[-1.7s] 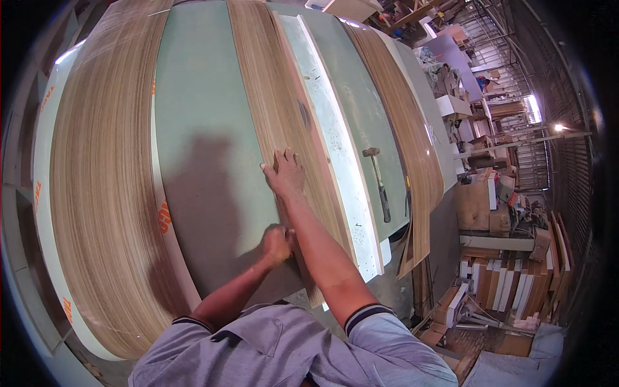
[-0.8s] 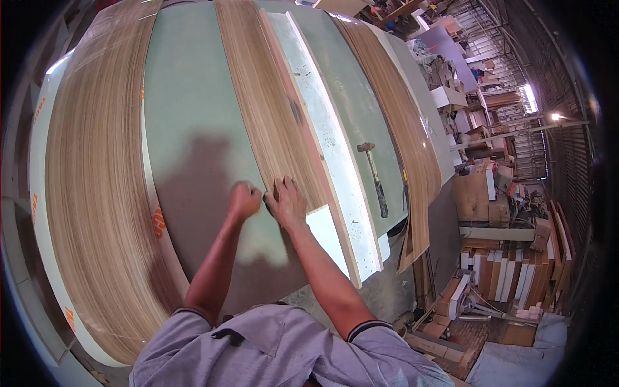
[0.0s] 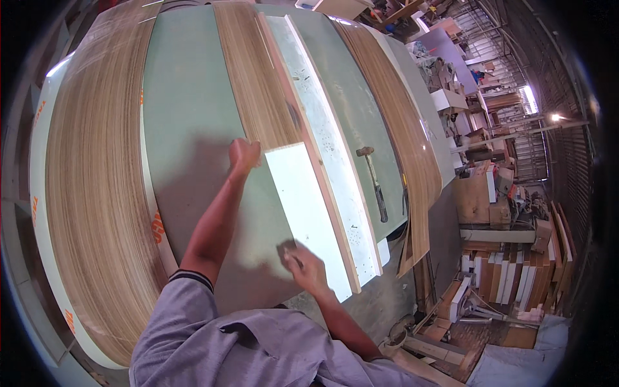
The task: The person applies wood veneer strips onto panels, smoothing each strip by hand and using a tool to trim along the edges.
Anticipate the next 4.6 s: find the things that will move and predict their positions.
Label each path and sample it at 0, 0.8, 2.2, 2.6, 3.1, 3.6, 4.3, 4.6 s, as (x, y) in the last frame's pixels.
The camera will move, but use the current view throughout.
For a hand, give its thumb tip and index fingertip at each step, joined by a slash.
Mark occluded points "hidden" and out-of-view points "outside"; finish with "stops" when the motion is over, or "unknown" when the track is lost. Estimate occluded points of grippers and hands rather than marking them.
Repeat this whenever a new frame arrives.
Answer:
long wood-grain veneer strip: (256, 82) (242, 124) (339, 302) (305, 299) (295, 287) (307, 293) (308, 262) (307, 254)
left hand: (256, 141)/(254, 151) (242, 209)/(241, 218) (327, 347)/(325, 340) (310, 355)/(311, 341) (302, 325)/(300, 316) (275, 267)/(282, 262) (289, 238)/(280, 239) (287, 222)/(271, 227)
right hand: (288, 255)/(288, 248) (329, 278)/(329, 268) (376, 331)/(367, 319) (351, 332)/(349, 326) (329, 333)/(329, 329) (350, 340)/(353, 336) (347, 341)/(349, 341) (348, 336)/(351, 339)

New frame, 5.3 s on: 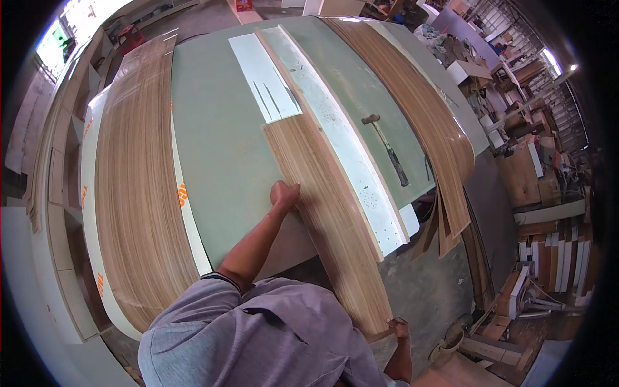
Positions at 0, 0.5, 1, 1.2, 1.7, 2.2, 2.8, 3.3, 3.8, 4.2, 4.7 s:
long wood-grain veneer strip: (327, 215) (318, 193) (304, 169) (304, 161) (290, 148) (283, 130) (279, 124) (277, 119) stops
left hand: (297, 181)/(287, 190) (288, 163)/(280, 172) (274, 144)/(264, 150) (278, 139)/(270, 146) (263, 144)/(256, 149) (300, 190)/(295, 202) (267, 135)/(263, 142) (283, 198)/(281, 204) (292, 177)/(289, 186) (269, 137)/(264, 147) (299, 216)/(296, 222)
right hand: (386, 316)/(390, 320) (382, 301)/(385, 305) (302, 236)/(312, 212) (301, 222)/(309, 202) (283, 181)/(288, 164) (266, 141)/(274, 128) (296, 208)/(305, 190) (276, 166)/(284, 150) (275, 158)/(283, 148) (291, 205)/(301, 189) (270, 156)/(278, 142)

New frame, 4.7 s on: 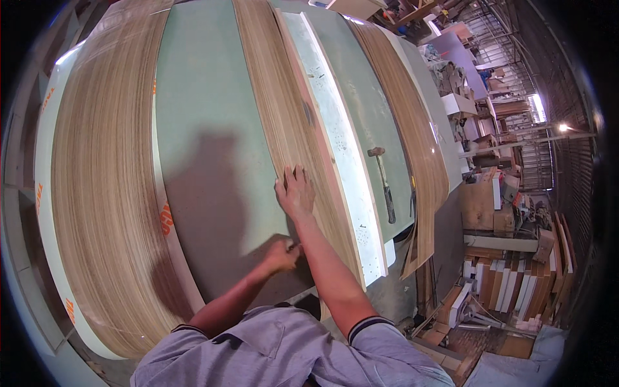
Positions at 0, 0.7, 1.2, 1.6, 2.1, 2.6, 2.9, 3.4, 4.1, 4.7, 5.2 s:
long wood-grain veneer strip: (292, 135) (285, 134) (287, 128) (290, 123) (289, 121) (277, 110) (286, 98) (277, 81) (266, 59) (289, 211) (295, 264)
left hand: (298, 246)/(292, 250) (277, 156)/(269, 165) (284, 210)/(276, 217) (301, 224)/(296, 230) (285, 170)/(278, 179) (287, 217)/(282, 222) (294, 195)/(289, 196) (276, 142)/(269, 148) (260, 102)/(252, 109) (296, 302)/(292, 304) (301, 294)/(301, 284)
right hand: (279, 179)/(289, 163) (299, 246)/(312, 232) (288, 200)/(299, 185) (277, 164)/(289, 152) (297, 231)/(310, 214) (279, 188)/(291, 172) (279, 169)/(293, 155) (310, 263)/(311, 261) (328, 309)/(328, 306) (333, 290)/(335, 277) (344, 351)/(344, 345)

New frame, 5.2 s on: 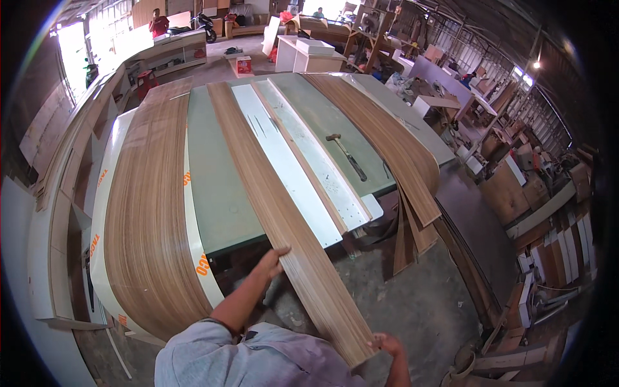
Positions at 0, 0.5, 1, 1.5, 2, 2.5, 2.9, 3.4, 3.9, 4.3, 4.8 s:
long wood-grain veneer strip: (282, 218) (289, 190) (299, 182) (292, 221) (304, 238) (308, 227) (309, 222) (306, 216) (303, 200) (290, 173) (281, 161)
left hand: (290, 244)/(294, 244) (293, 220)/(293, 214) (309, 288)/(309, 276) (306, 271)/(311, 274) (271, 214)/(279, 215) (283, 197)/(283, 203) (288, 191)/(281, 198) (286, 186)/(280, 193) (282, 174)/(274, 180) (275, 161)/(269, 168) (267, 147)/(260, 153)
right hand: (368, 342)/(369, 339) (381, 305)/(382, 303) (346, 240)/(344, 236) (342, 293)/(345, 295) (365, 316)/(372, 313) (371, 329)/(374, 334) (380, 319)/(381, 326) (378, 315)/(380, 321) (369, 303)/(372, 306) (305, 220)/(313, 208) (282, 195)/(287, 185)

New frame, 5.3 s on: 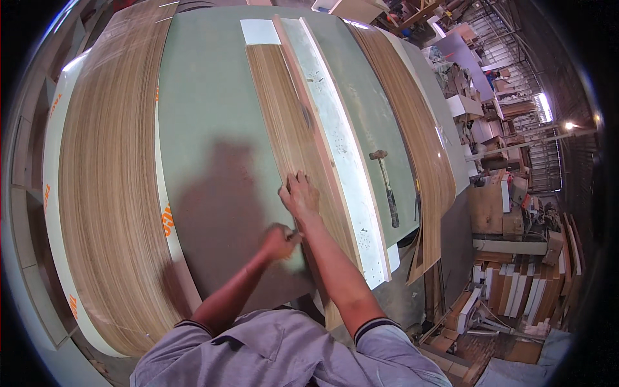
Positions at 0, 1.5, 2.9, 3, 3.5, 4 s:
long wood-grain veneer strip: (300, 164) (295, 139) (291, 133) (285, 132) (290, 137) (292, 129)
left hand: (294, 232)/(288, 238) (305, 226)/(298, 233) (299, 217)/(294, 223) (294, 203)/(288, 209) (277, 147)/(269, 154) (288, 216)/(280, 222)
right hand: (280, 185)/(288, 171) (279, 172)/(291, 159) (277, 169)/(288, 154) (283, 181)/(293, 166) (299, 243)/(308, 227) (281, 187)/(290, 171)

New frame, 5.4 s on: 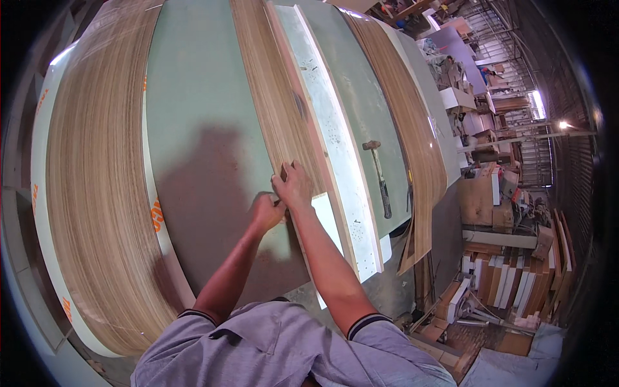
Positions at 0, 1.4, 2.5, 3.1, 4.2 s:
long wood-grain veneer strip: (273, 97) (253, 57) (298, 265) (362, 282) (320, 294)
left hand: (284, 198)/(281, 206) (250, 109)/(243, 119) (292, 268)/(294, 259) (337, 335)/(339, 328) (327, 324)/(330, 315)
right hand: (274, 175)/(286, 161) (324, 297)/(323, 292) (340, 353)/(345, 347) (394, 328)/(387, 314) (338, 325)/(341, 315)

